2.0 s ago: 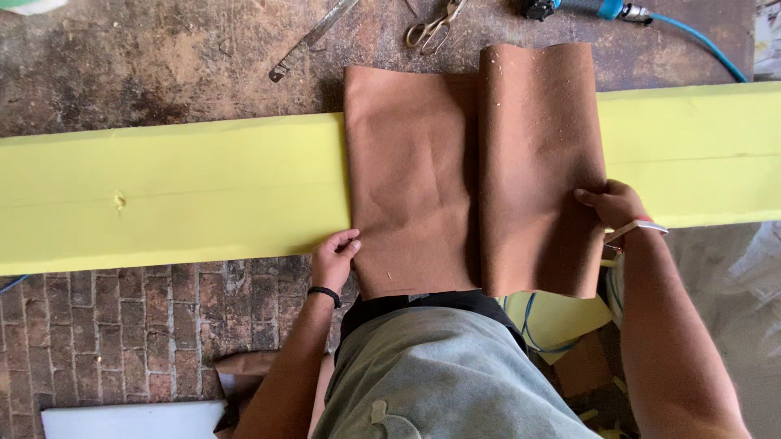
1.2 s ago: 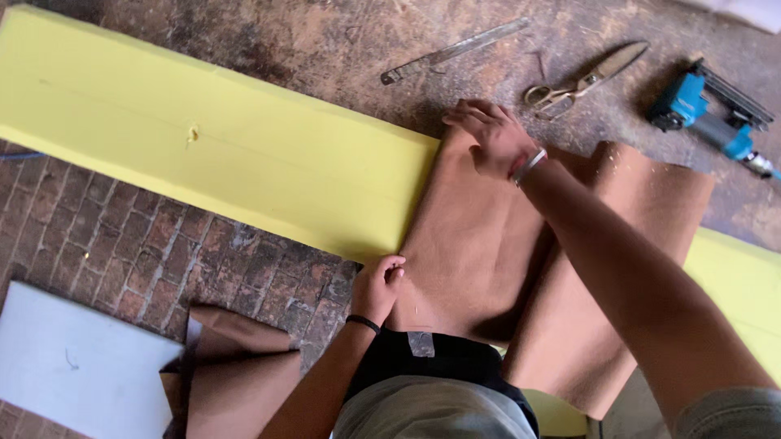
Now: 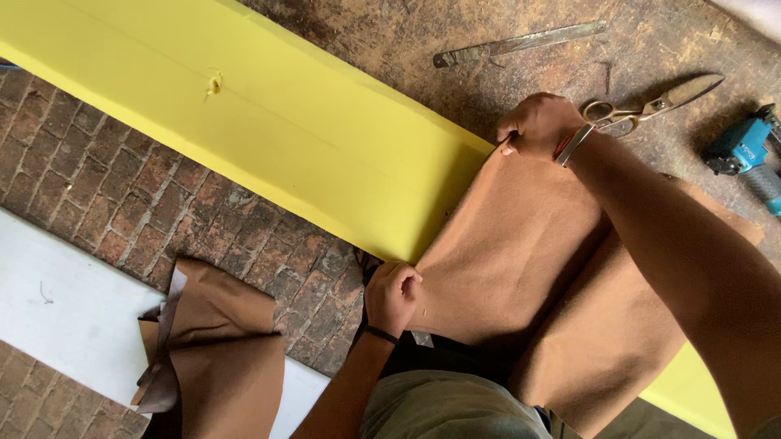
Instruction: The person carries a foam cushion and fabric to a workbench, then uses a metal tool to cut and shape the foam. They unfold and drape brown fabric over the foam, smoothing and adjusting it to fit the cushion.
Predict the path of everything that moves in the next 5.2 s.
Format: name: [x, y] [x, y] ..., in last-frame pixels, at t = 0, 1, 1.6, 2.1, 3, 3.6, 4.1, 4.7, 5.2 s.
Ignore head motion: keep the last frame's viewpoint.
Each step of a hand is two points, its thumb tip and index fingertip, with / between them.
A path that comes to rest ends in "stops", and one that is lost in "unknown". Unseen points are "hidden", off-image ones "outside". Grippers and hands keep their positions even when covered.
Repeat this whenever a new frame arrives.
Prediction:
brown faux leather fabric: [580, 274] [580, 262] [583, 262] [571, 261] [563, 253] [555, 253] [568, 258] [555, 270] [568, 271]
left hand: [410, 277]/[411, 277] [494, 221]/[479, 182] [484, 219]/[471, 178] [482, 229]/[462, 183] [414, 257]/[406, 248] [401, 263]/[406, 249] [400, 279]/[412, 251] [399, 288]/[412, 259] [399, 280]/[409, 267]
right hand: [500, 147]/[502, 137] [486, 203]/[467, 176] [485, 190]/[467, 164] [472, 170]/[472, 141] [431, 243]/[422, 234] [425, 273]/[407, 252] [438, 209]/[437, 202] [489, 130]/[495, 124] [470, 168]/[472, 154]

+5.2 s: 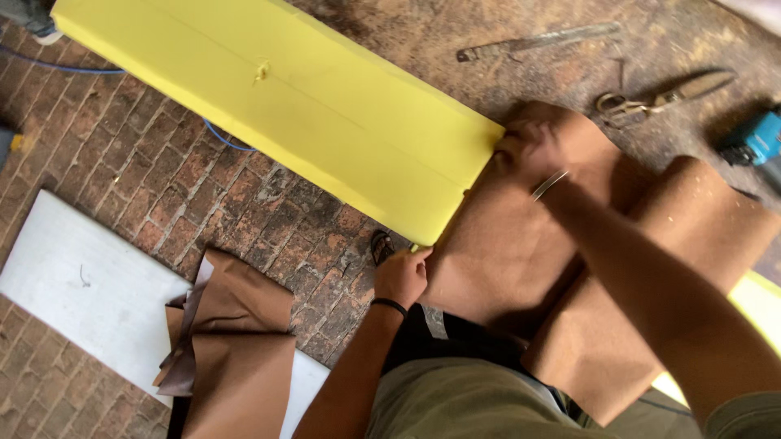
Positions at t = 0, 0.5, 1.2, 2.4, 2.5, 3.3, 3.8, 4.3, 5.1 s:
brown faux leather fabric: [586, 256] [591, 275] [638, 303] [685, 310] [676, 290] [485, 203] [499, 222] [471, 193] [369, 125]
left hand: [419, 263]/[429, 252] [475, 245]/[482, 244] [596, 308]/[598, 297] [593, 264]/[593, 251] [550, 213]/[554, 193] [265, 51]/[245, 13] [324, 114]/[305, 103] [235, 31]/[203, 38] outside
right hand: [491, 156]/[493, 143] [582, 318]/[631, 305] outside [701, 335]/[730, 323] [700, 314]/[733, 306] [419, 169]/[441, 144] [447, 202]/[500, 201] [427, 136]/[472, 114] [320, 100]/[358, 78]

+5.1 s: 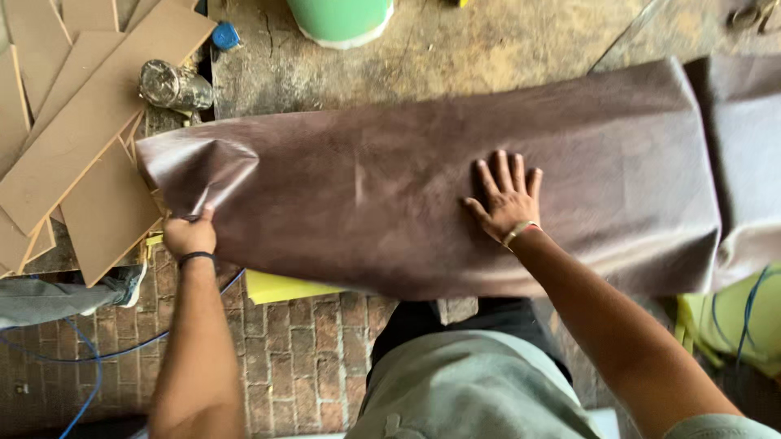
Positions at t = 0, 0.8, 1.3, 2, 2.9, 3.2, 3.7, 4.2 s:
brown faux leather fabric: [537, 183] [498, 207] [511, 212] [562, 215] [652, 194] [627, 186] [625, 186] [631, 193]
left hand: [213, 197]/[193, 210] [183, 242]/[172, 230] [223, 274]/[204, 273] [536, 271]/[549, 233] [642, 206]/[653, 165] [638, 211]/[647, 170] [629, 216]/[640, 175] [632, 211]/[647, 171]
right hand: [469, 197]/[485, 157] [544, 288]/[536, 282] [530, 291]/[533, 288] [508, 298]/[506, 305] [669, 212]/[705, 191] [656, 157]/[686, 135] [649, 143]/[691, 100] [697, 287]/[702, 285]

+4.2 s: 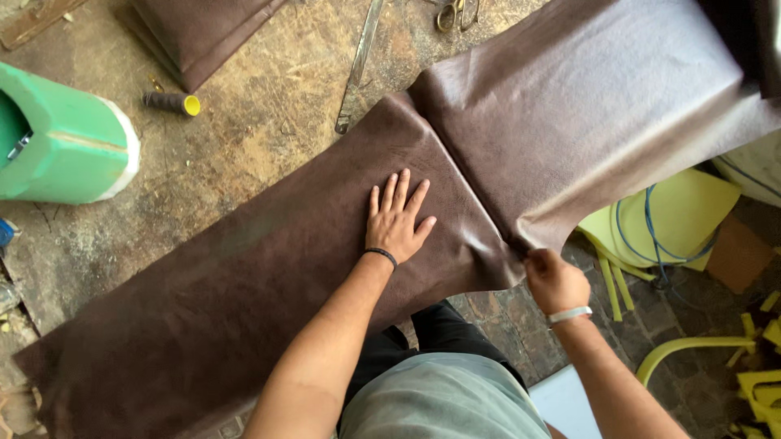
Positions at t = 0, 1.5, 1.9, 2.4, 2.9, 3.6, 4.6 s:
brown faux leather fabric: [427, 201] [248, 258] [224, 285] [271, 267] [407, 150] [376, 163] [339, 194]
left hand: [431, 220]/[424, 180] [104, 413]/[114, 427] outside [263, 338]/[257, 332] [287, 291]/[285, 279] [347, 321]/[339, 311] [329, 352]/[326, 348]
right hand: [519, 263]/[527, 257] [221, 302]/[199, 269] [138, 338]/[117, 307] [217, 291]/[231, 270] [496, 111]/[519, 96] [285, 141]/[260, 108] [193, 172]/[172, 149]

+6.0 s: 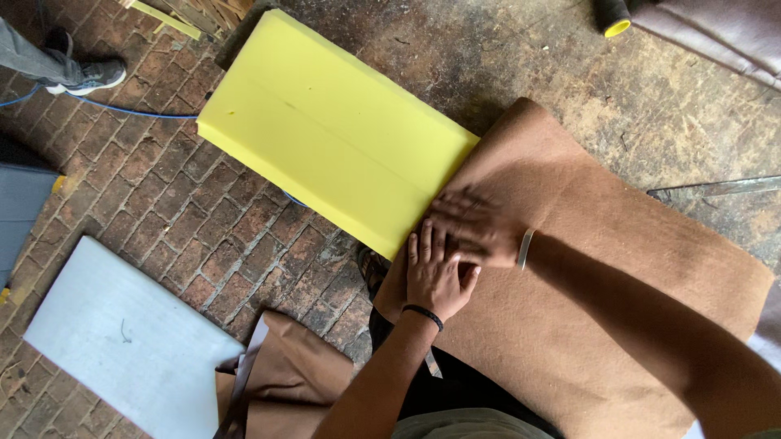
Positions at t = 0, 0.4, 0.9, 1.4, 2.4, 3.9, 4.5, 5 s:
brown faux leather fabric: [574, 280] [572, 280] [562, 276] [572, 289] [559, 272] [554, 250] [559, 249] [563, 253]
left hand: [478, 264]/[453, 220] [465, 275]/[448, 226] [411, 258]/[396, 239] [413, 260]/[415, 254] [487, 215]/[470, 174] [443, 251]/[424, 218] [412, 248]/[411, 240] [402, 244]/[408, 250]
right hand: [445, 232]/[436, 186] [469, 160]/[485, 115] [466, 160]/[461, 128] [496, 146]/[498, 145] [481, 175]/[469, 157] [436, 215]/[433, 207] [419, 249]/[407, 232] [420, 266]/[411, 232]

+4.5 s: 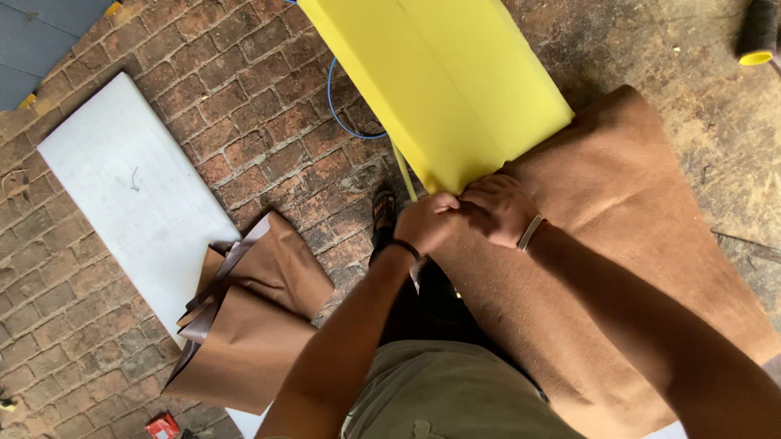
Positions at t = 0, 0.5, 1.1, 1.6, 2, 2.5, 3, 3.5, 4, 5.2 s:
brown faux leather fabric: [604, 268] [603, 273] [600, 276] [588, 278] [589, 277] [586, 283] [615, 287] [598, 348] [594, 369] [517, 210]
left hand: [455, 213]/[455, 205] [445, 206]/[446, 214] [436, 204]/[445, 215] [436, 209]/[445, 219] [439, 212]/[443, 219] [443, 211]/[442, 220] [435, 215]/[431, 220] [436, 241]/[429, 235] [461, 239]/[467, 234] outside
right hand: [463, 216]/[458, 195] [458, 232]/[460, 197] [475, 212]/[477, 192] [565, 132]/[565, 138] [529, 159]/[530, 150] [571, 130]/[577, 128] [459, 209]/[472, 180] [514, 295]/[534, 288] [572, 413]/outside [460, 186]/[511, 179]

